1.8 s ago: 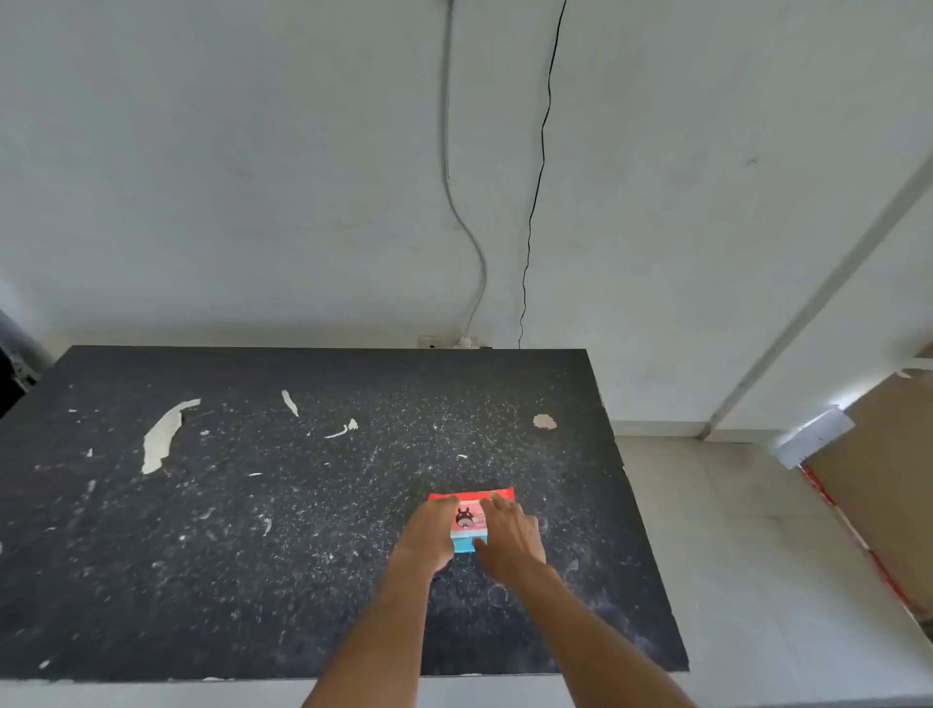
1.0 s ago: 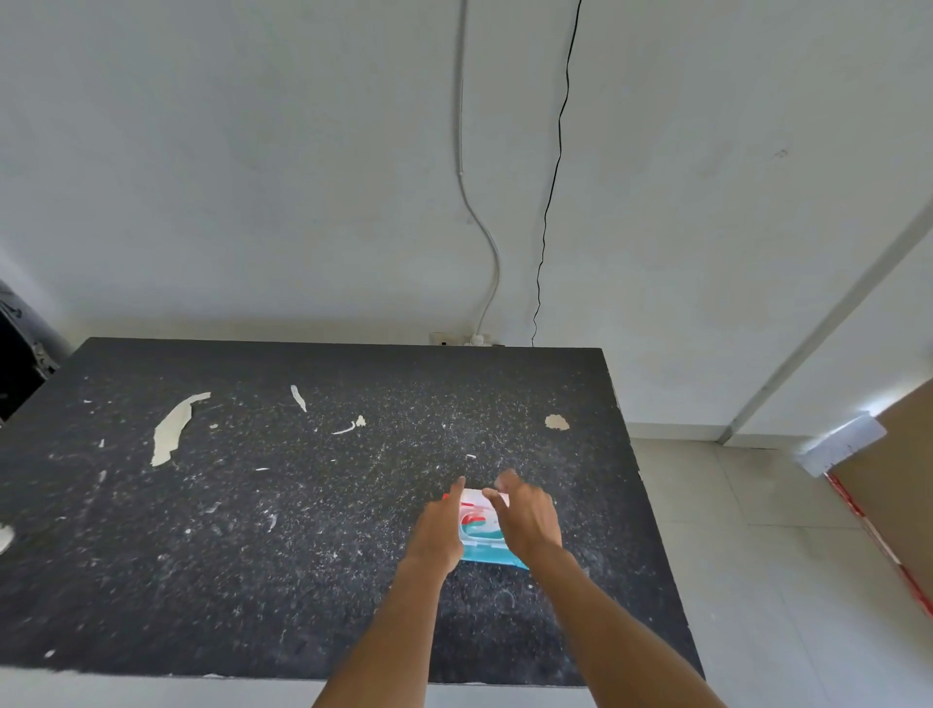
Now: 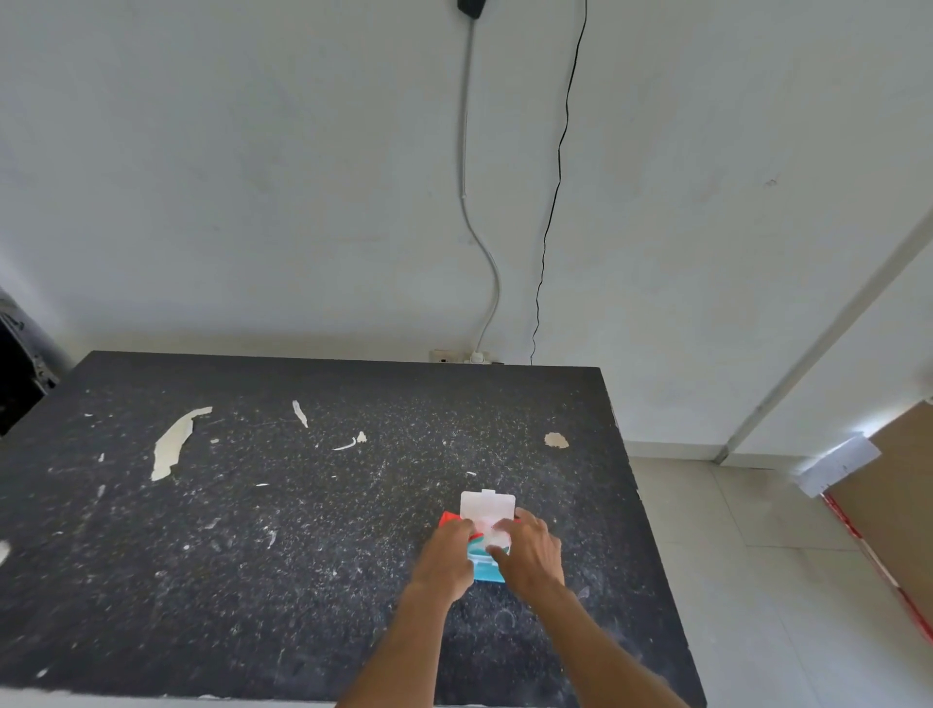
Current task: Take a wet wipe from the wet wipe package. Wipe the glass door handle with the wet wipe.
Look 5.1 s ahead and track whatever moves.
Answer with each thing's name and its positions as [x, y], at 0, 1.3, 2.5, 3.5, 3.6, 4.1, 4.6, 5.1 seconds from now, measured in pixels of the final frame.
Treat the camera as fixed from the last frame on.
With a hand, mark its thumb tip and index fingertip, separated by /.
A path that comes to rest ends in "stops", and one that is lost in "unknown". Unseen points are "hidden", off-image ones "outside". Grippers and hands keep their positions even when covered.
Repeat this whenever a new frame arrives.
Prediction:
left hand: [465, 553]/[475, 524] [479, 602]/[486, 543] outside unknown
right hand: [490, 542]/[494, 523] [512, 595]/[503, 552] outside unknown

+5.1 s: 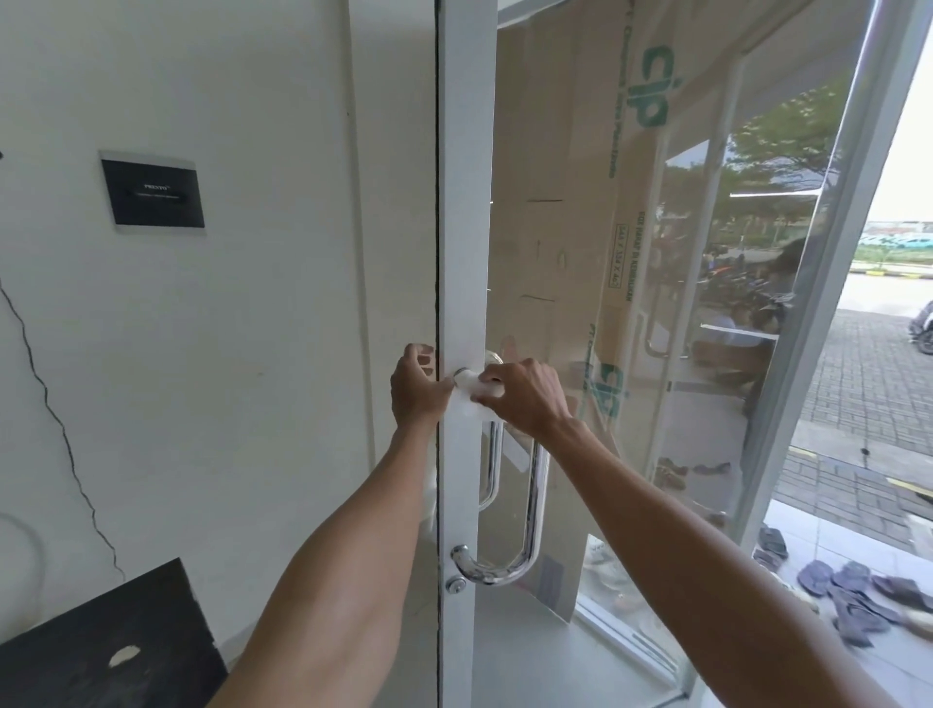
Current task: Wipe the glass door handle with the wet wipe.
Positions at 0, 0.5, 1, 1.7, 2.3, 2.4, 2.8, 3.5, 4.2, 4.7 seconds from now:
white wet wipe: [478, 391] [477, 397] [458, 383] [461, 384] [469, 382] [474, 383] [487, 385] [492, 386] [489, 387] [529, 391]
left hand: [460, 376]/[435, 357] [457, 371]/[437, 348] [457, 370]/[439, 349] [456, 368]/[438, 349] [462, 368]/[443, 349] [464, 368]/[442, 349] [458, 372]/[443, 351] [468, 385]/[477, 368] [469, 389]/[478, 390] [462, 397]/[475, 395]
right hand: [477, 393]/[484, 386] [488, 394]/[482, 396] [480, 390]/[465, 395] [485, 389]/[470, 393] [485, 384]/[478, 385] [486, 387]/[479, 382] [490, 390]/[487, 383] [496, 391]/[497, 392] [504, 393]/[487, 394] [530, 403]/[532, 383]

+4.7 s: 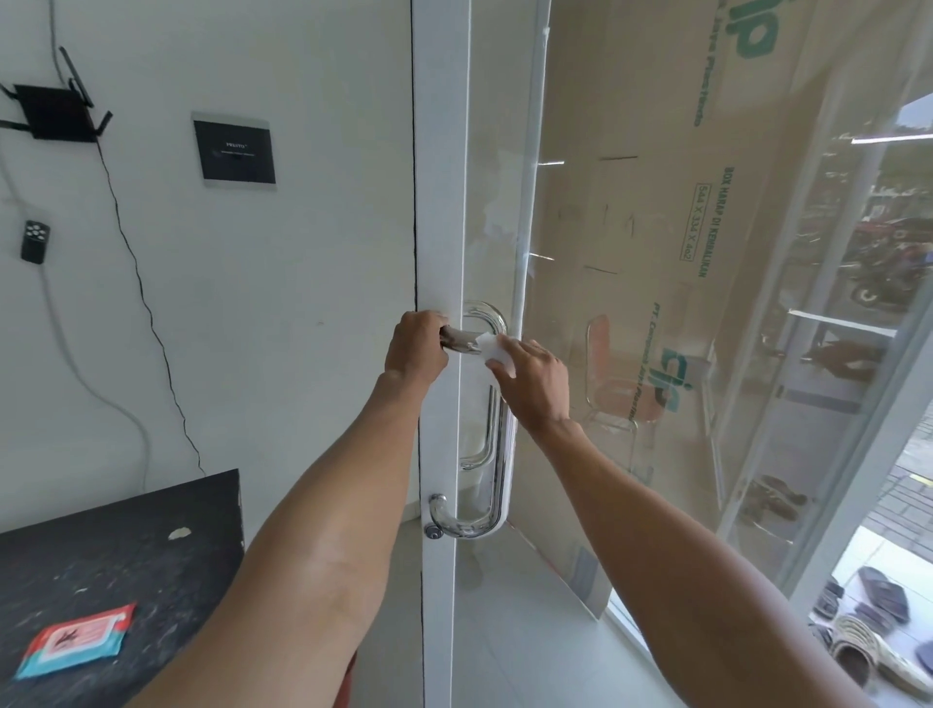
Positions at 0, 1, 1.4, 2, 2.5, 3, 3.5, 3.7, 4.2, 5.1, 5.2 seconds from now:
white wet wipe: [494, 350] [500, 350] [502, 433] [503, 435] [505, 413] [499, 478] [489, 517] [502, 475] [503, 361] [472, 342] [462, 340]
glass door with white frame and chrome handle: [685, 353] [675, 357] [668, 359] [663, 359] [661, 365] [655, 365] [656, 362] [659, 364] [666, 364] stops
right hand: [492, 363]/[500, 342] [491, 353]/[507, 341] [491, 430]/[506, 440] [493, 432]/[505, 444] [499, 410]/[507, 424] [491, 475]/[499, 485] [489, 509]/[496, 519] [489, 470]/[499, 473] [491, 362]/[501, 355] [463, 351]/[476, 330] [453, 353]/[463, 329]

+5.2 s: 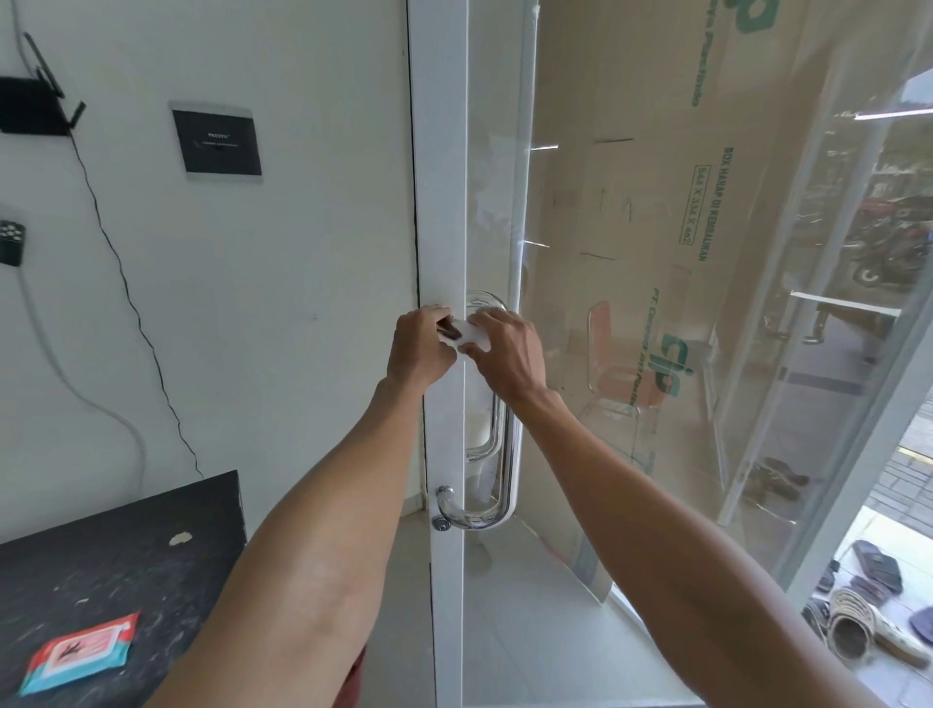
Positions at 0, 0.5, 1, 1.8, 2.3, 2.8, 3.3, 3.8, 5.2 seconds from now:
white wet wipe: [469, 334] [500, 345] [464, 337] [503, 342] [472, 338] [474, 344] [472, 352] [471, 360] [475, 391]
glass door with white frame and chrome handle: [681, 347] [687, 351] [690, 354] [692, 351] [687, 351] [670, 356] [654, 362] [635, 375] [629, 387]
left hand: [437, 347]/[451, 339] [482, 353]/[490, 335] [448, 340]/[458, 317] [493, 366]/[487, 325] [450, 347]/[460, 319] [450, 346]/[460, 325] [451, 353]/[462, 333] [449, 361]/[459, 342] [449, 396]/[467, 369]
right hand: [461, 348]/[470, 323] [473, 360]/[519, 310] [498, 374]/[515, 377] [500, 374]/[519, 380] [494, 375]/[514, 378] [494, 384]/[514, 387] [502, 395]/[520, 395] [504, 404]/[527, 411] [547, 452]/[569, 468]

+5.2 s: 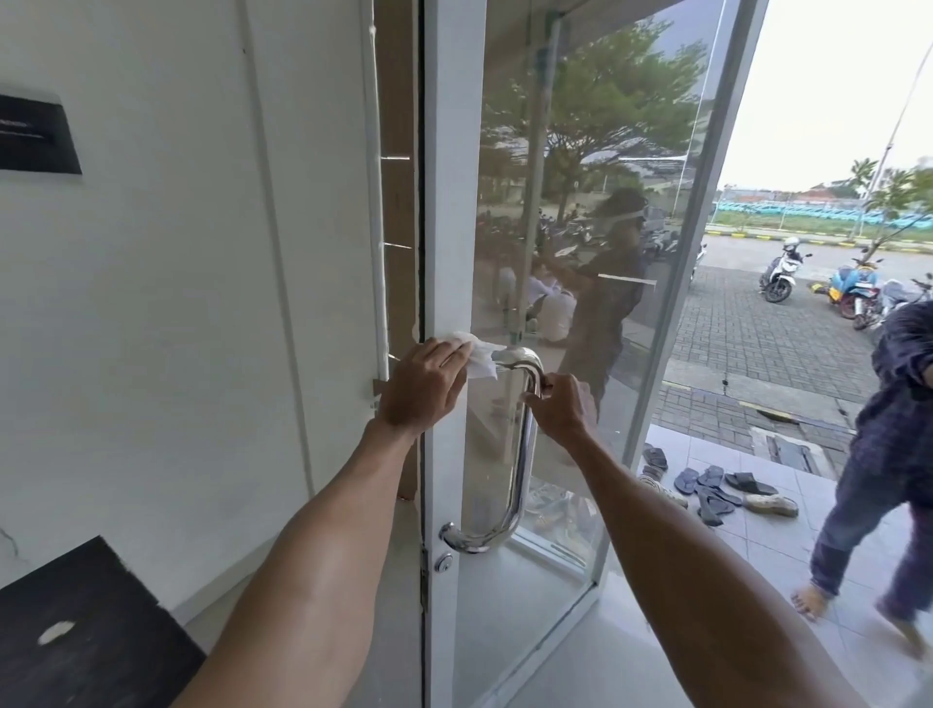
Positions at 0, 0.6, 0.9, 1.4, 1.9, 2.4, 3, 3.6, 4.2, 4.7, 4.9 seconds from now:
white wet wipe: [478, 356] [507, 369] [528, 379] [547, 389] [536, 388] [523, 380] [604, 401] [561, 519] [557, 443] [523, 560] [553, 524]
glass door with white frame and chrome handle: [566, 339] [562, 345] [552, 354] [543, 349] [529, 347] stops
left hand: [462, 363]/[467, 343] [488, 366]/[488, 356] [508, 371]/[507, 363] [511, 390]/[520, 355] [512, 399]/[500, 333] [501, 395]/[477, 330] [502, 394]/[476, 325] [498, 390]/[471, 324] [497, 389]/[470, 326] [502, 393]/[475, 325] [504, 393]/[478, 327]
right hand: [521, 393]/[534, 401] [565, 399]/[564, 390] [571, 350]/[560, 322] [534, 369]/[532, 358] [540, 397]/[546, 372] [536, 390]/[534, 365] [597, 404]/[593, 430] [536, 542]/[576, 504] [517, 504]/[567, 437] [482, 603]/[523, 551] [561, 590]/[553, 516]

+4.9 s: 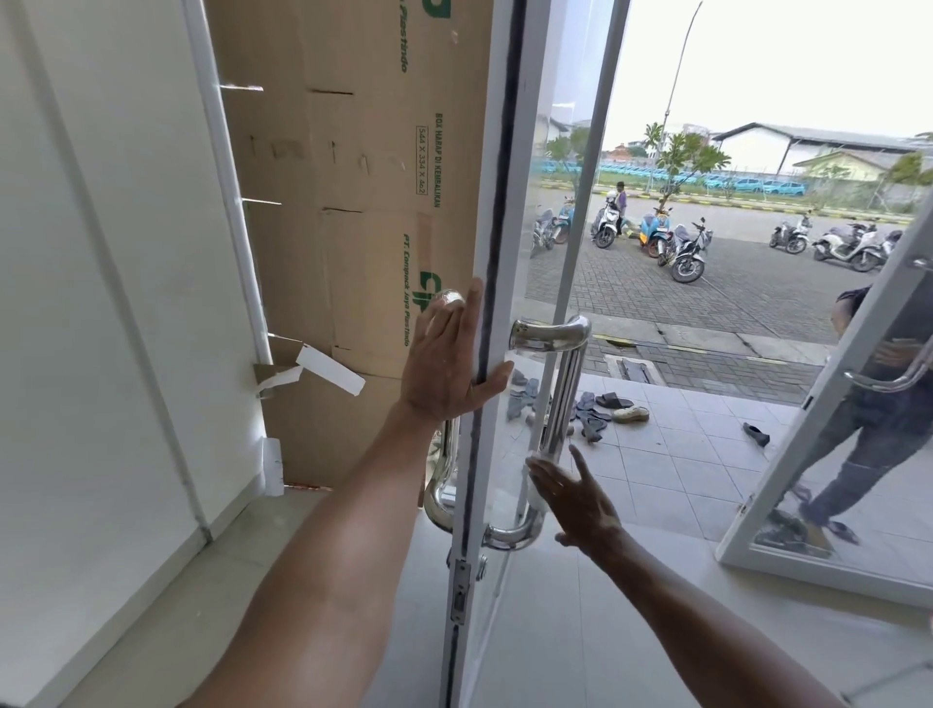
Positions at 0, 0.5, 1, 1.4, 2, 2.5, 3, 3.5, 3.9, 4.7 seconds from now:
white wet wipe: [536, 474] [496, 529] [479, 564] [511, 548] [504, 551] [507, 547] [521, 519] [528, 513] [504, 513] [486, 517]
glass door with white frame and chrome handle: [535, 301] [533, 302] [524, 299] [525, 300] [525, 300] [524, 297] [519, 301] [520, 298] [522, 299] [510, 299]
left hand: [511, 352]/[470, 282] [500, 352]/[458, 282] [491, 348]/[449, 279] [493, 349]/[450, 280] [491, 349]/[449, 281] [488, 347]/[447, 280] [482, 346]/[442, 280] [484, 344]/[444, 282] [485, 345]/[445, 282] [468, 341]/[430, 275]
right hand: [555, 533]/[536, 467] [506, 597]/[502, 514] [465, 598]/[467, 547] [513, 536]/[510, 528] [497, 535]/[502, 533] [506, 526]/[500, 522] [516, 520]/[501, 521] [489, 574]/[503, 505] [472, 582]/[483, 508] [460, 589]/[462, 517]

